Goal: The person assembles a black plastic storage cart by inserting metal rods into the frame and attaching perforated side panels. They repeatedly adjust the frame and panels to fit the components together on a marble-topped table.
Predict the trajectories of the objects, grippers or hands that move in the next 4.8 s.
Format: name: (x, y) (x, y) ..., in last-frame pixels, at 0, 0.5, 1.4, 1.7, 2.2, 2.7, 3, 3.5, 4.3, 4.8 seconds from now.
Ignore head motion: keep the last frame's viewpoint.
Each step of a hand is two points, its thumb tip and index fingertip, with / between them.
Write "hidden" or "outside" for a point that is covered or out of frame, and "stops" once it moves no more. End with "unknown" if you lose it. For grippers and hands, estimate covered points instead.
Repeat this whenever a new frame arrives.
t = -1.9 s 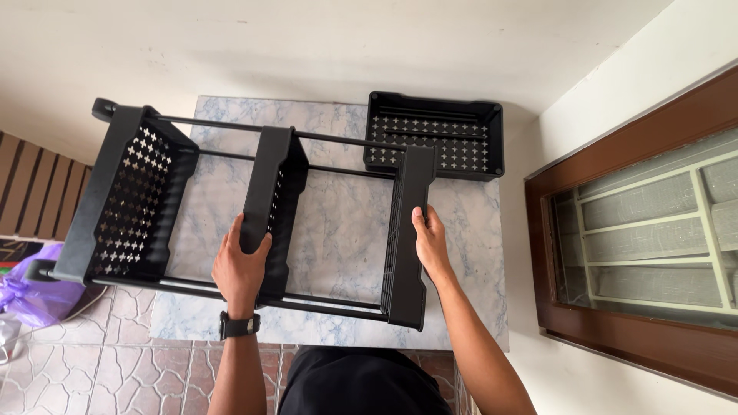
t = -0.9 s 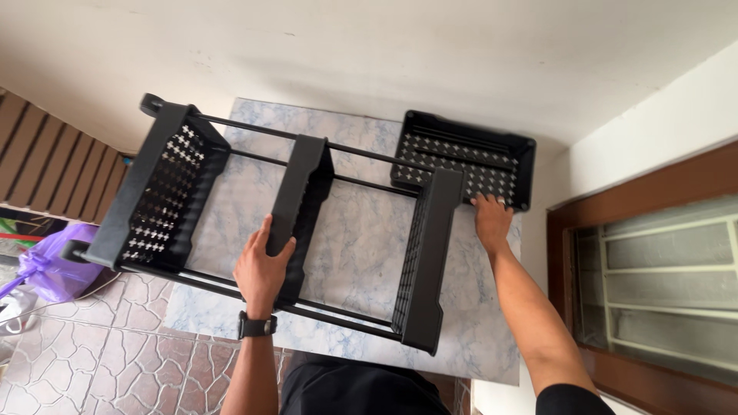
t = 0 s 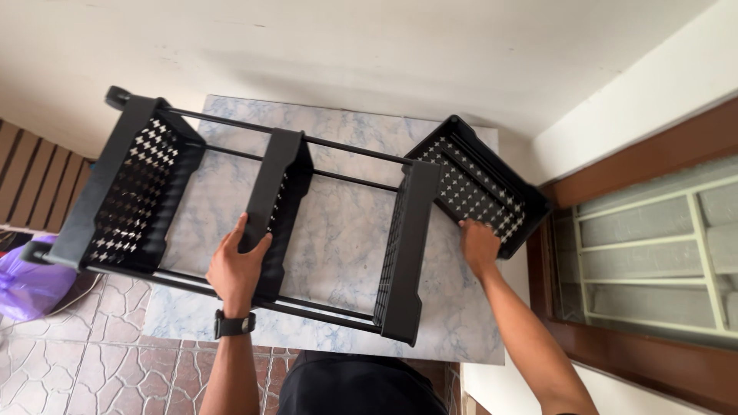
black three-tier wheeled cart frame: (277, 216) (272, 213) (273, 210) (272, 197) (279, 175) (288, 161) (289, 157) (288, 154) (284, 160) (270, 162)
black perforated basket tray: (475, 187) (469, 247) (461, 269) (461, 269) (466, 290) (472, 300) (469, 301) (472, 310) (391, 358) (279, 319)
left hand: (269, 238)/(242, 214) (268, 234)/(247, 213) (269, 231)/(247, 211) (271, 217)/(253, 195) (281, 193)/(262, 171) (292, 174)/(273, 154) (292, 168)/(274, 148) (293, 166)/(273, 146) (300, 176)/(278, 148) (205, 245)/(206, 241)
right hand: (462, 223)/(467, 229) (428, 265)/(432, 275) (413, 293)/(418, 283) (412, 290)/(418, 282) (413, 318)/(424, 303) (417, 322)/(431, 308) (417, 311)/(431, 297) (425, 322)/(431, 324) (387, 408)/(392, 404) (319, 362)/(319, 363)

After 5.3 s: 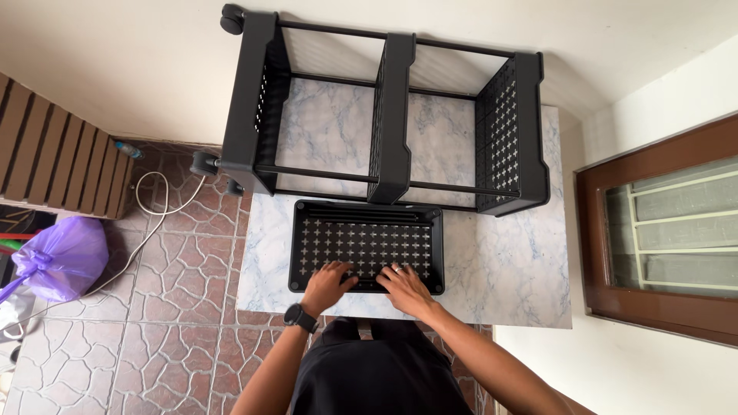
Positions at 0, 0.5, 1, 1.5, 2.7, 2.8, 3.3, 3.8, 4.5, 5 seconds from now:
black three-tier wheeled cart frame: (392, 118) (392, 118) (392, 118) (392, 118) (392, 118) (395, 122) (395, 126) (394, 129) (395, 131) (417, 135)
black perforated basket tray: (367, 248) (369, 246) (358, 261) stops
black metal rod: hidden hidden hidden (460, 246) (524, 190) (523, 196) (519, 211) (515, 226) (555, 241) (572, 266)
left hand: (354, 280)/(350, 269) (357, 278)/(344, 279) (366, 297)/(358, 266) (377, 274)/(370, 260) (372, 170)/(335, 158) (378, 171)/(346, 164) (359, 180)/(346, 181) (353, 185)/(326, 174) (400, 177)/(391, 162) (521, 195)/(507, 172)
right hand: (391, 295)/(380, 281) (389, 294)/(384, 274) (382, 304)/(387, 277) (469, 254)/(467, 244) (516, 207)/(513, 209) (515, 213)/(512, 218) (512, 231)/(506, 233) (509, 241)/(500, 243) (544, 246)/(542, 235) (549, 257)/(550, 233)

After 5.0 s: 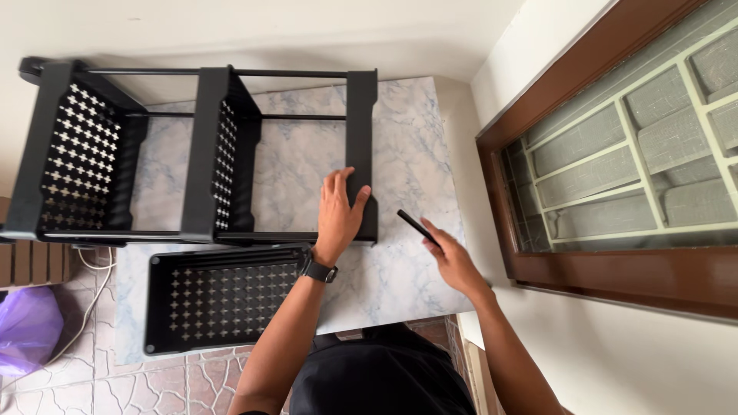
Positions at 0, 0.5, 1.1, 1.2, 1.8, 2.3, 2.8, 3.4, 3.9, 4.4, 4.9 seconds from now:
black three-tier wheeled cart frame: (221, 156) (236, 152) (239, 150) (237, 149) (221, 152) (219, 152) (220, 151) (222, 152) (222, 159) (218, 158) (216, 160)
black metal rod: (444, 248) (445, 247) (444, 249) (444, 247) (443, 236) (448, 236) (454, 233) (453, 234) (450, 237) stops
left hand: (367, 188)/(350, 166) (370, 181)/(350, 166) (368, 181)/(347, 166) (367, 181)/(348, 165) (363, 178)/(345, 164) (365, 189)/(352, 170) (370, 246)/(352, 189) (369, 247)/(355, 194) (369, 249)/(355, 195) stops
right hand: (420, 244)/(417, 218) (412, 251)/(402, 235) (412, 248)/(401, 231) (411, 249)/(399, 233) (399, 239)/(392, 231) (392, 243)/(393, 232) (389, 241)/(392, 232) (389, 237)/(391, 234) (396, 246)/(397, 233) (394, 241)/(397, 232) (392, 236)/(401, 239)

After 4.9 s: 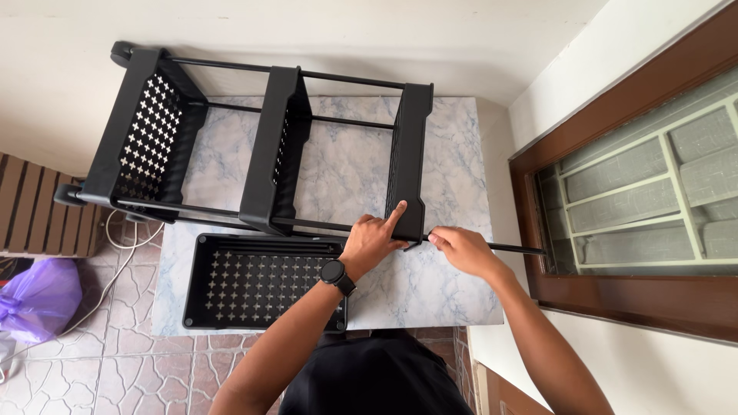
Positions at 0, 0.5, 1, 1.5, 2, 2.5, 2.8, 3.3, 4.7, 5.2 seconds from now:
black three-tier wheeled cart frame: (277, 150) (275, 148) (276, 149) (278, 149) (277, 150) (287, 148) (288, 151) (297, 148) (254, 145) (257, 98)
black perforated basket tray: (269, 282) (269, 282) (269, 282) (269, 282) (269, 282) (269, 282) (284, 286) (289, 285) (253, 275) (253, 275)
black metal rod: (485, 246) (486, 243) (486, 243) (486, 241) (491, 240) (531, 67) stops
left hand: (406, 248)/(402, 200) (406, 248)/(400, 199) (406, 245)/(401, 197) (409, 245)/(403, 197) (409, 243)/(406, 196) (278, 242)/(270, 231) (220, 250)/(201, 238) (219, 262)/(205, 248) (254, 147)/(232, 129) (255, 117)/(234, 93)
right hand: (431, 238)/(438, 242) (429, 240)/(432, 237) (429, 237)/(432, 234) (428, 236)/(430, 234) (431, 232)/(434, 228) (419, 261)/(434, 247) (416, 242)/(427, 239) (423, 247)/(432, 239) (437, 211)/(446, 194) (435, 139)/(453, 119)

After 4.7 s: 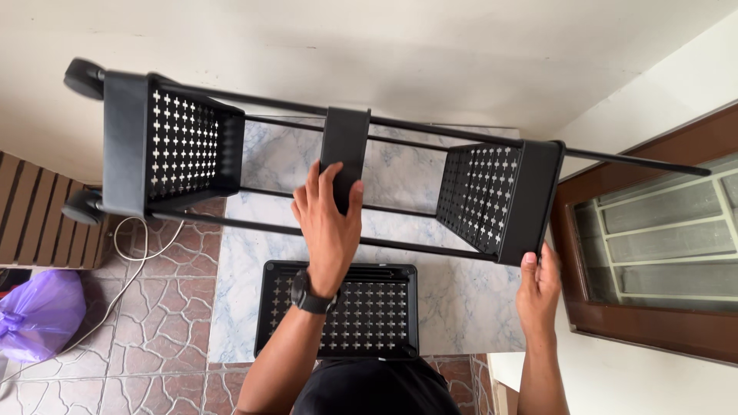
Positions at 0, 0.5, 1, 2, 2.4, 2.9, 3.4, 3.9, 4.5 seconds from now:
black three-tier wheeled cart frame: (343, 179) (342, 131) (345, 133) (347, 141) stops
black perforated basket tray: (338, 310) (338, 310) (338, 310) (338, 310) (337, 316) (320, 294) (319, 293) (325, 292) (315, 275)
black metal rod: hidden hidden hidden hidden hidden hidden (320, 263) (324, 264) (473, 293)
left hand: (361, 187)/(338, 166) (355, 155)/(339, 131) (291, 184)/(277, 168) (339, 203)/(305, 180) (258, 288)/(246, 276) (249, 285)/(246, 265) (250, 289)/(245, 269) (267, 279)/(255, 266) (431, 264)/(429, 252)
right hand: (527, 254)/(531, 236) (534, 186)/(546, 166) (530, 194)/(546, 171) (518, 194)/(549, 179) (409, 287)/(418, 273) (397, 264)/(404, 251) (355, 269)/(355, 261) (361, 280)/(360, 272) (440, 289)/(432, 277)

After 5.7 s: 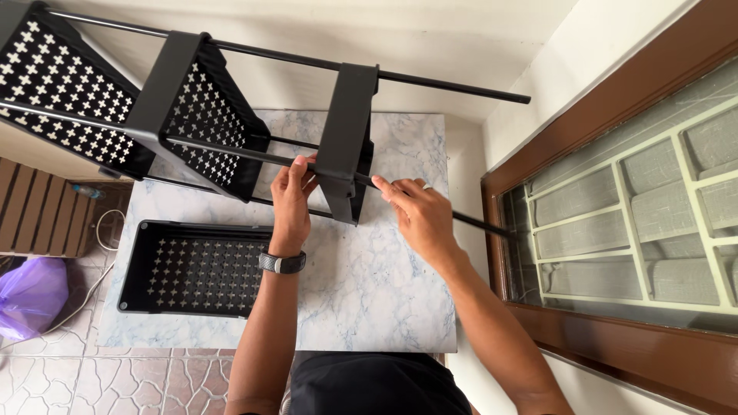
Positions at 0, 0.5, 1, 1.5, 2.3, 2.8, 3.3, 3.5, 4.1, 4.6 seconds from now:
black three-tier wheeled cart frame: (196, 118) (193, 113) (186, 107) (179, 105) (173, 107) (172, 110) (186, 115) stops
black metal rod: (436, 207) (441, 190) (423, 185) (431, 187) (418, 186) (425, 188) (410, 196) stops
pair of black metal rods: (211, 233) (211, 233) (211, 233) (211, 233) (211, 233) (211, 233) (211, 233) (211, 233) (211, 233) (194, 254)
left hand: (299, 159)/(316, 163) (308, 158)/(327, 153) (289, 152)/(307, 155) (294, 152)/(311, 161) (291, 151)/(319, 162) (289, 154)/(321, 161) (222, 231)/(238, 225) (201, 263)/(214, 258) (220, 274)/(227, 271) (224, 273)/(231, 269)
right hand: (391, 197)/(373, 177) (382, 178)/(369, 166) (371, 186)/(373, 165) (377, 178)/(381, 176) (366, 173)/(371, 167) (372, 168)/(384, 177) (375, 170)/(372, 164) (324, 215)/(322, 215) (268, 262)/(265, 240) (264, 267)/(263, 258)

